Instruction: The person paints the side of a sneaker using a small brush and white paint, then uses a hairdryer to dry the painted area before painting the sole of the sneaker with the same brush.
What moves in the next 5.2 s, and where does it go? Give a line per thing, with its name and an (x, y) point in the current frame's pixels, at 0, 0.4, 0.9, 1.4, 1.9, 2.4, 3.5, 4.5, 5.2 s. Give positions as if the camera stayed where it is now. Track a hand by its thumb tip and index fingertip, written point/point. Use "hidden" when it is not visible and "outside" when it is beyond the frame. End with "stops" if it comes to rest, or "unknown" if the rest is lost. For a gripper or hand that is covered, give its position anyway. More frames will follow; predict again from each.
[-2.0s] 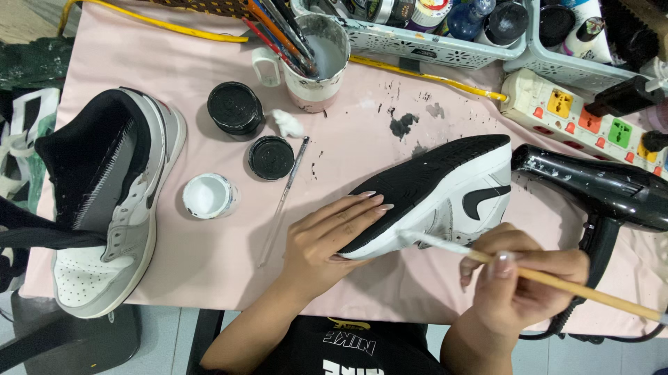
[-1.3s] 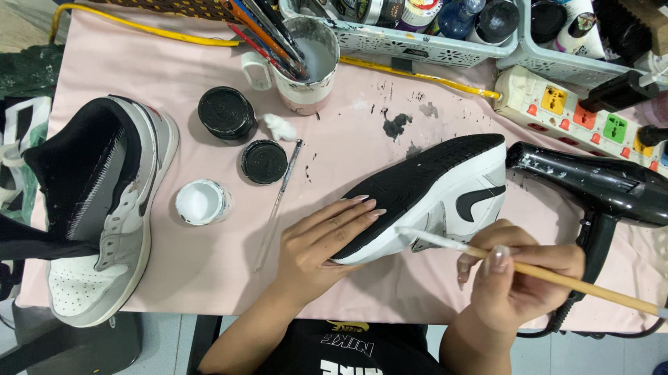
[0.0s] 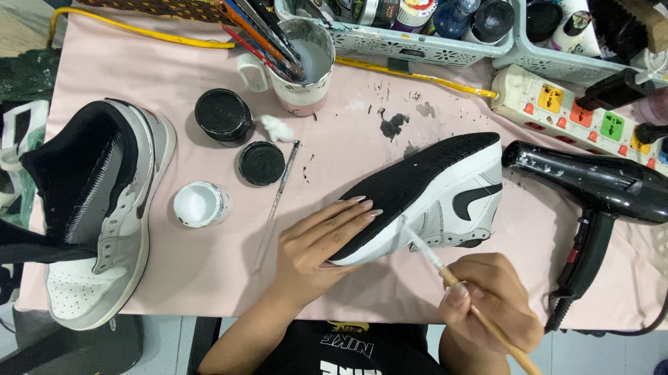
long wooden paintbrush with blue end: (485, 322) (531, 301) (493, 326) (514, 309) (545, 289) (512, 315) (551, 303) (486, 342) (426, 363)
right hand: (456, 276)/(489, 291) (488, 257)/(515, 266) (458, 281)/(490, 294) (487, 261)/(512, 275) (493, 244)/(520, 253) (472, 266)/(502, 280) (504, 249)/(530, 262) (462, 299)/(490, 312) (402, 324)/(424, 332)

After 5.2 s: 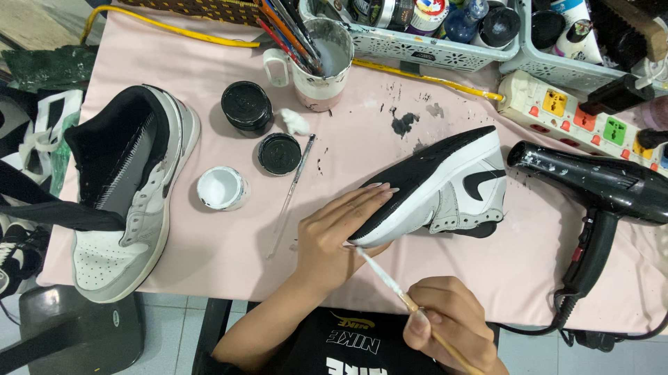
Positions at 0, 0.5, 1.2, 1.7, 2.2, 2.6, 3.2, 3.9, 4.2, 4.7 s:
grey and white sneaker with black sole: (433, 190) (431, 190) (425, 192) (423, 197) stops
long wooden paintbrush with blue end: (440, 340) (615, 309) (586, 250) (553, 239) (553, 263) (511, 292) (528, 286) (533, 280) (558, 260) (540, 265)
left hand: (394, 233)/(388, 191) (380, 231)/(377, 193) (361, 238)/(356, 205) (360, 245)/(356, 219) stops
right hand: (417, 302)/(438, 311) (616, 282)/(601, 290) (565, 221)/(568, 239) (506, 219)/(521, 227) (508, 223)/(534, 235) (468, 247)/(498, 258) (477, 233)/(508, 247) (489, 234)/(516, 247) (503, 216)/(530, 227) (493, 229)/(523, 240)

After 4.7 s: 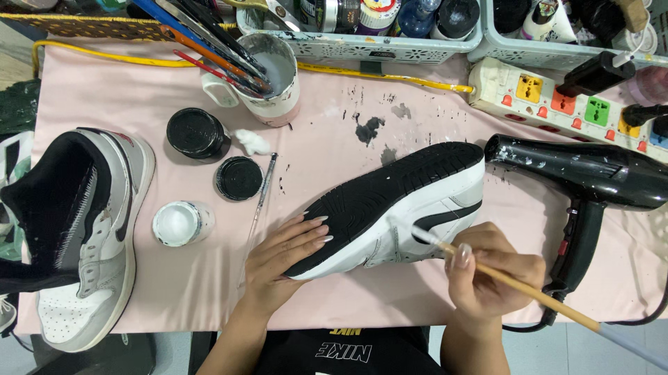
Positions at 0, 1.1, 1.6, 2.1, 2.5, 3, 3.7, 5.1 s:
long wooden paintbrush with blue end: (511, 282) (495, 306) (501, 290) (484, 296) (512, 286) (507, 288) (485, 295) (486, 295)
right hand: (462, 244)/(493, 255) (441, 255)/(455, 266) (464, 240)/(494, 255) (443, 246)/(470, 260) (460, 241)/(487, 253) (475, 241)/(506, 258) (447, 243)/(476, 259) (450, 244)/(458, 259)

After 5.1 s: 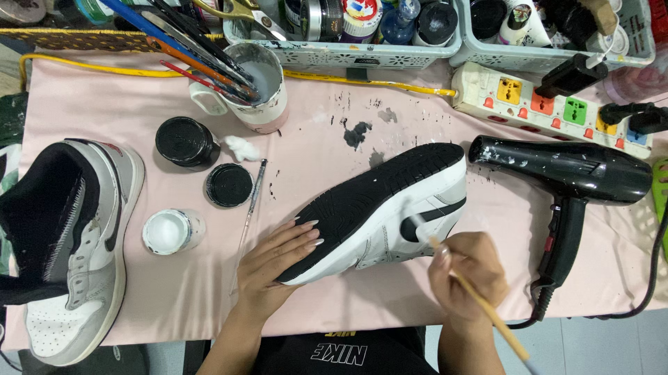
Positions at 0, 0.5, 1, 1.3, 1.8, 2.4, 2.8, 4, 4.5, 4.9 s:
grey and white sneaker with black sole: (377, 214) (379, 215) (378, 214) (378, 214) (378, 214) (378, 214) (380, 214) (379, 215) (369, 220) (363, 225)
long wooden paintbrush with blue end: (474, 294) (518, 277) (476, 288) (500, 283) (493, 281) (499, 284) (501, 287) (501, 282) (588, 246) (449, 36)
left hand: (325, 270)/(316, 248) (326, 270)/(317, 248) (326, 270)/(316, 247) (326, 271)/(316, 248) (326, 270)/(317, 247) (326, 270)/(317, 247) (328, 269)/(317, 248) (325, 265)/(317, 241) (322, 268)/(311, 235) (317, 270)/(304, 235)
right hand: (438, 245)/(446, 259) (492, 226)/(514, 243) (437, 239)/(459, 248) (450, 238)/(477, 249) (461, 232)/(487, 247) (447, 237)/(477, 249) (469, 229)/(471, 241) (463, 231)/(485, 248) (563, 231)/(551, 242) (355, 60)/(369, 62)

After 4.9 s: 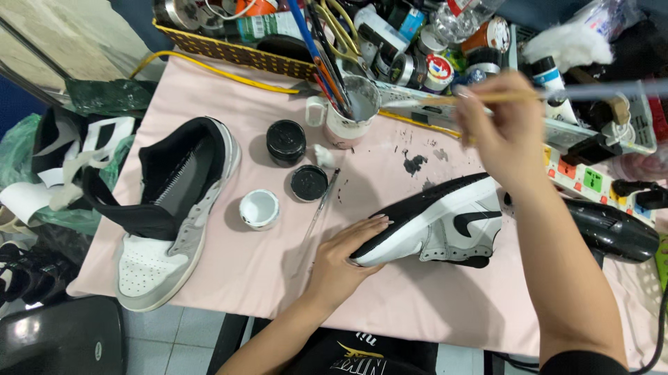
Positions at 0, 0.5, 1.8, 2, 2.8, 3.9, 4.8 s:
grey and white sneaker with black sole: (436, 223) (432, 223) (437, 222) (437, 220) (447, 226) (433, 247) (442, 240)
long wooden paintbrush with blue end: (517, 96) (402, 59) (392, 44) (378, 46) stops
black hairdryer: (597, 227) (597, 227) (597, 227) (597, 227) (624, 218) (536, 220) (586, 191)
left hand: (386, 260)/(384, 225) (387, 256)/(384, 221) (387, 257)/(385, 221) (388, 256)/(383, 219) (377, 265)/(366, 222) (375, 270)/(365, 229) (375, 271)/(364, 228)
right hand: (464, 94)/(473, 97) (373, 83)/(382, 81) (373, 91)/(387, 49) (460, 77)/(479, 35) (595, 263)/(608, 267) (562, 297)/(596, 290) (591, 276)/(631, 253)

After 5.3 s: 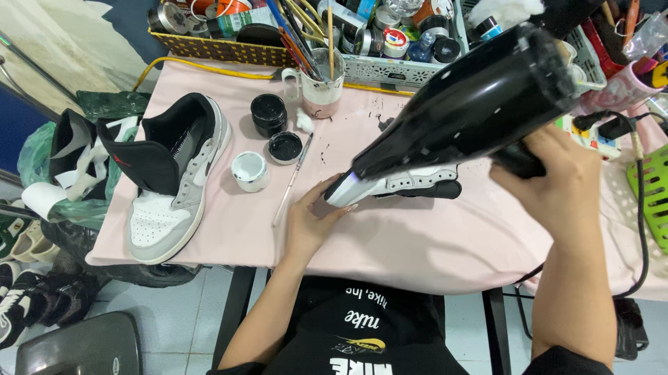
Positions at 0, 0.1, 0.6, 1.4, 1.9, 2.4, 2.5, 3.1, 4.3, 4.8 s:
black hairdryer: (472, 108) (501, 94) (465, 119) (465, 119) (477, 111) (466, 113) (441, 124) (485, 90) (473, 91) (519, 81)
right hand: (495, 164)/(511, 136) (516, 160)/(536, 127) (492, 168)/(504, 140) (493, 173)/(505, 144) (497, 165)/(511, 137) (492, 171)/(507, 134) (480, 178)/(490, 144) (516, 145)/(534, 115) (499, 154)/(514, 113) (533, 144)/(557, 109)

